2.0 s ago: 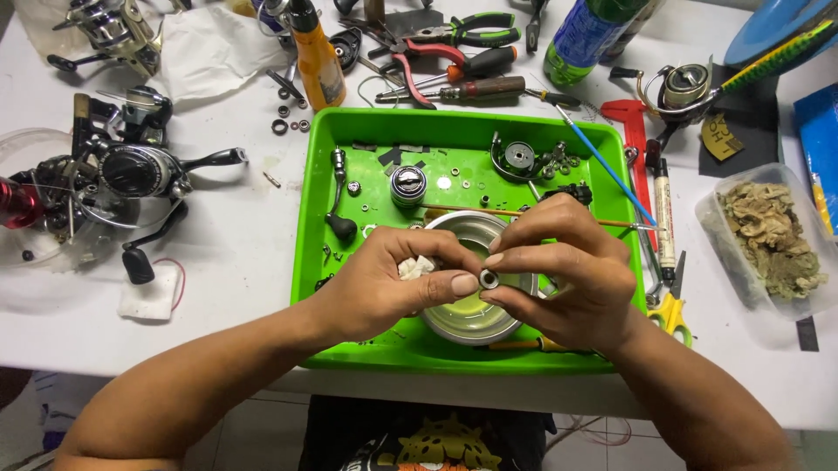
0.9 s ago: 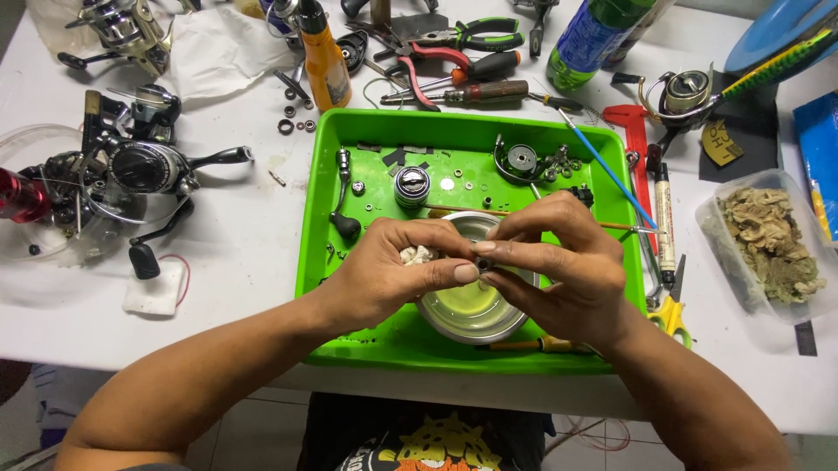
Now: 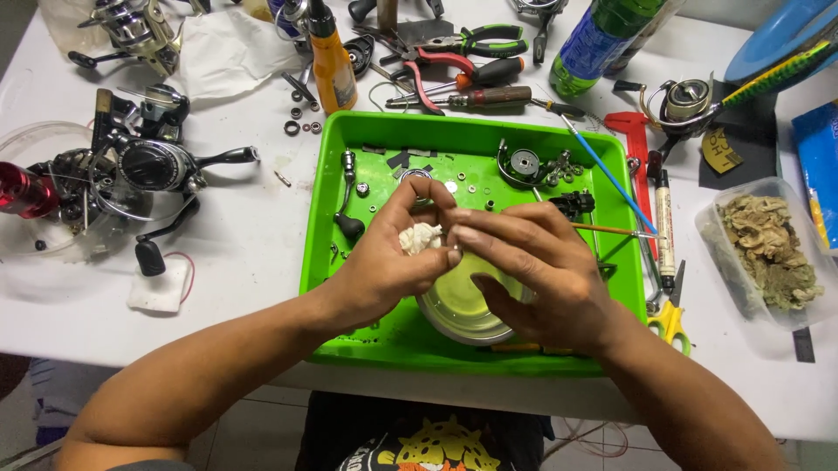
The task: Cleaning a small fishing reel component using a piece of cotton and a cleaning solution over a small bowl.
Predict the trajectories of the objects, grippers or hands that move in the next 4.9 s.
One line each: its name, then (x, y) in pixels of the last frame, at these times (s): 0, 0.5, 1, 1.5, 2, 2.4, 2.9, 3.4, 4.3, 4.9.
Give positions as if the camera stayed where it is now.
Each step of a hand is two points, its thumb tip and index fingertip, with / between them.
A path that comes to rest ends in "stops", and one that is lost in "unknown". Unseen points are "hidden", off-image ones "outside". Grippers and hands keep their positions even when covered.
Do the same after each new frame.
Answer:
white cotton wad: (419, 238) (443, 210) (438, 197) (430, 193) (435, 199) (428, 199) (306, 135) (311, 140) (353, 170) (431, 250)
small metal ball bearing: (453, 249) (458, 235) (463, 222) (467, 210) (471, 216) (486, 223) hidden hidden (364, 255) hidden
tiny silver ball bearing: hidden (486, 288) (486, 288) (486, 288) (486, 288) (486, 288) hidden hidden hidden (482, 246)
left hand: (459, 250)/(450, 210) (491, 229)/(477, 179) (463, 221)/(466, 169) (458, 214)/(453, 168) (465, 219)/(458, 172) (482, 220)/(461, 172) (356, 121)/(343, 106) (365, 129)/(351, 116) (407, 166)/(396, 168) (470, 268)/(474, 223)
right hand: (472, 274)/(461, 235) (499, 235)/(525, 193) (484, 260)/(505, 191) (565, 234)/(542, 196) (516, 225)/(507, 201) (487, 234)/(487, 218) (394, 243)/(394, 229) (386, 239)/(384, 239) (481, 286)/(492, 276) (491, 255)/(487, 237)

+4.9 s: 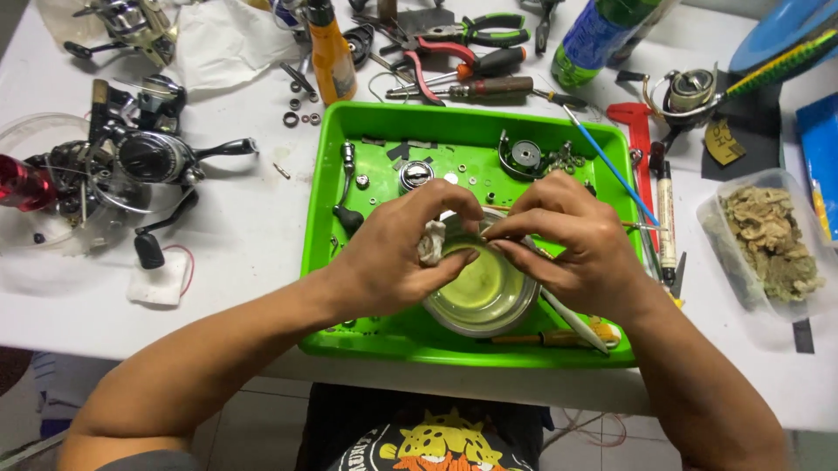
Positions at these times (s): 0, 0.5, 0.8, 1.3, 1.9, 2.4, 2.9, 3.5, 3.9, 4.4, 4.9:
white cotton wad: (432, 242) (440, 236) (434, 202) (437, 206) (436, 206) (443, 209) (445, 196) (455, 199) (454, 204) (447, 194) (453, 202)
tiny silver ball bearing: (483, 238) (482, 243) (462, 216) (471, 220) (469, 220) (474, 223) (478, 213) (485, 215) (487, 219) (483, 210) (486, 218)
left hand: (471, 261)/(475, 215) (471, 252)/(474, 209) (456, 224)/(461, 173) (463, 227)/(460, 180) (461, 228)/(456, 181) (467, 227)/(467, 184) (475, 216)/(467, 174) (477, 221)/(476, 177) (485, 217)/(477, 180) (476, 217)/(467, 171) (479, 224)/(471, 179)
right hand: (492, 247)/(488, 229) (487, 253)/(501, 238) (507, 277)/(503, 210) (531, 275)/(517, 210) (573, 279)/(539, 202) (528, 296)/(511, 208) (577, 289)/(529, 186) (552, 302)/(528, 184) (536, 239)/(530, 205) (567, 266)/(562, 191) (551, 239)/(541, 207)

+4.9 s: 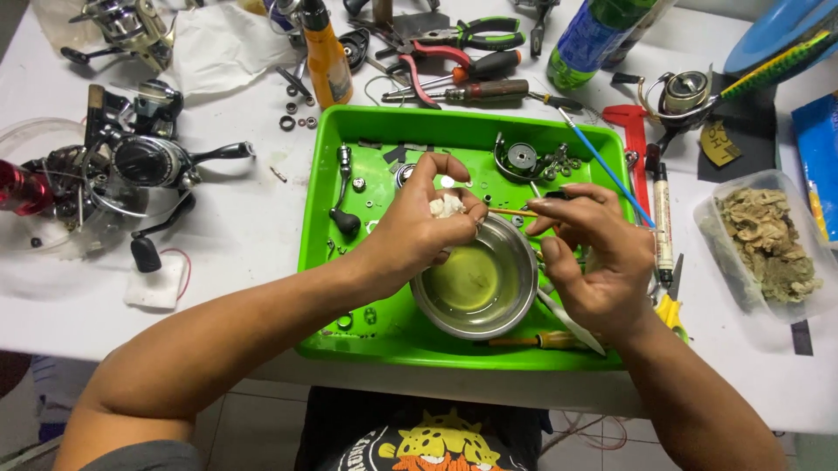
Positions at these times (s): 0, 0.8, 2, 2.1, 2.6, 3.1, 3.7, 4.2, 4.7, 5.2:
white cotton wad: (446, 205) (406, 203) (356, 179) (356, 179) (354, 177) (356, 178) (366, 186) (426, 250) (431, 251) (430, 236)
tiny silver ball bearing: (479, 221) (463, 266) hidden hidden (455, 270) (461, 263) (465, 253) (469, 244) stops
left hand: (473, 227)/(465, 182) (449, 214)/(430, 155) (410, 176)/(389, 144) (410, 176)/(389, 144) (407, 174)/(387, 145) (410, 176)/(392, 150) (417, 188)/(403, 171) (464, 259)/(466, 219) (457, 247)/(471, 213) (455, 250)/(461, 194)
right hand: (544, 241)/(533, 209) (469, 269)/(482, 262) (460, 274)/(473, 269) (461, 272)/(475, 268) (464, 277)/(475, 263) (465, 273)/(476, 259) (467, 272)/(478, 263) (482, 245)/(472, 241) (475, 249)/(473, 241) (476, 252)/(478, 232)

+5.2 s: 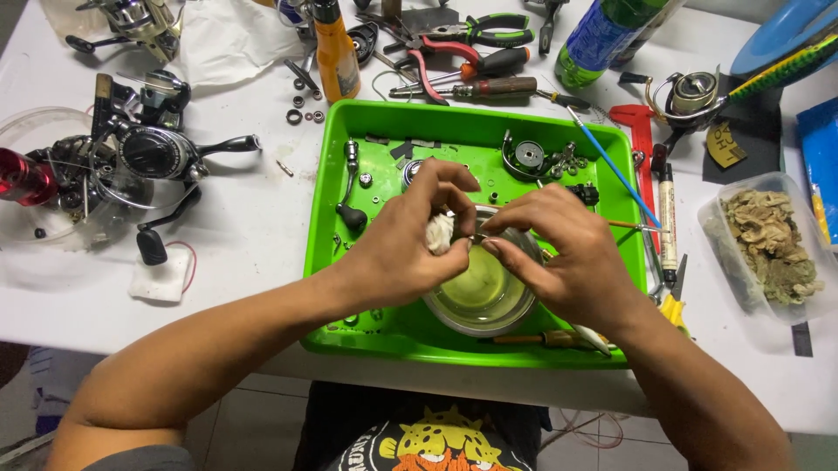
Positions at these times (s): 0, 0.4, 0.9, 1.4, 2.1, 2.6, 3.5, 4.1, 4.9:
white cotton wad: (440, 233) (434, 202) (444, 201) (451, 201) (452, 205) (441, 197) (449, 208) (442, 221) (390, 179)
tiny silver ball bearing: (477, 238) (467, 218) (477, 217) (482, 218) (483, 219) (475, 212) (481, 224) (487, 238) hidden
left hand: (464, 246)/(472, 191) (462, 220)/(457, 173) (472, 221)/(467, 177) (478, 220)/(472, 178) (479, 224)/(472, 178) (473, 213)/(461, 173) (481, 220)/(470, 184) (479, 241)/(475, 164) (433, 196)/(427, 147)
right hand: (485, 249)/(487, 230) (510, 278)/(512, 205) (544, 289)/(530, 189) (528, 316)/(513, 207) (509, 327)/(491, 205) (589, 298)/(543, 207) (576, 270)/(550, 215) (498, 244)/(492, 234) (465, 270)/(478, 265)

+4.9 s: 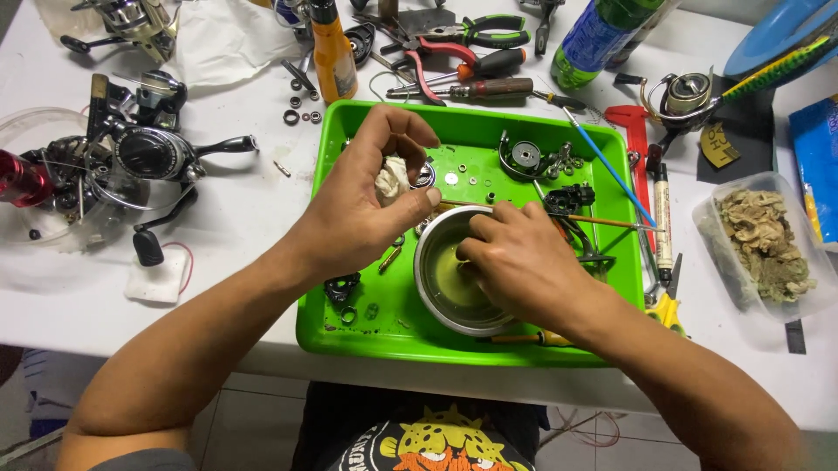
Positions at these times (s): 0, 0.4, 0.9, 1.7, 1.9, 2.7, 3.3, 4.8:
white cotton wad: (392, 178) (400, 181) (416, 194) (433, 215) (454, 235) (489, 229) (490, 219) (498, 228)
left hand: (434, 195)/(429, 146) (432, 203)/(434, 148) (415, 219)/(448, 161) (427, 232)/(460, 176) (443, 262)/(491, 160) (486, 242)/(480, 214) (479, 231)/(474, 200) (490, 236)/(491, 221)
right hand: (465, 270)/(478, 264) (469, 269)/(478, 266) (467, 273)/(482, 257) (472, 246)/(473, 240) (470, 251)/(472, 238) (490, 229)/(496, 221) (487, 245)/(491, 207) (497, 236)/(491, 228)

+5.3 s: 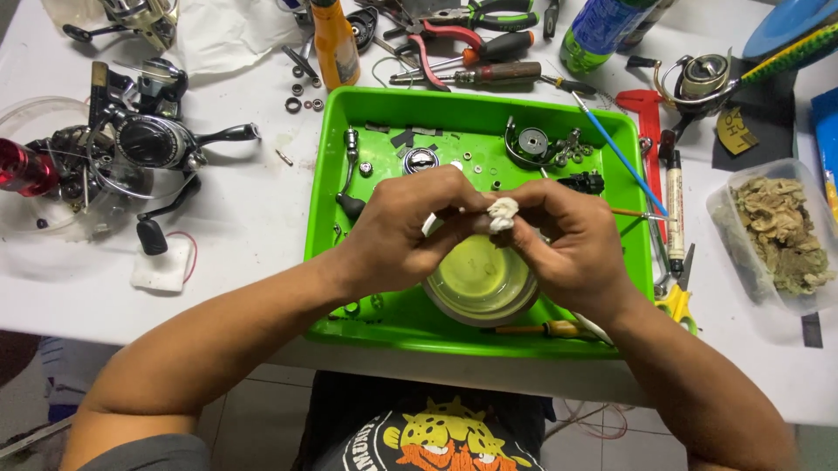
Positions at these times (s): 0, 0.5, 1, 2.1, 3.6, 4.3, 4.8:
white cotton wad: (501, 215) (499, 230) (497, 203) (487, 205) (484, 207) (423, 207) (385, 276)
tiny silver ball bearing: hidden hidden hidden hidden hidden (536, 188) (533, 209)
left hand: (488, 215)/(486, 211) (482, 221)/(482, 232) (479, 207)/(488, 184) (480, 215)/(477, 196) (475, 212)/(489, 188) (404, 207)/(431, 166) (382, 291)/(395, 278)
right hand: (499, 218)/(495, 207) (501, 237)/(505, 238) (510, 212)/(508, 191) (504, 216)/(510, 200) (500, 210)/(507, 202) (546, 189)/(550, 184) (540, 220)/(541, 214)

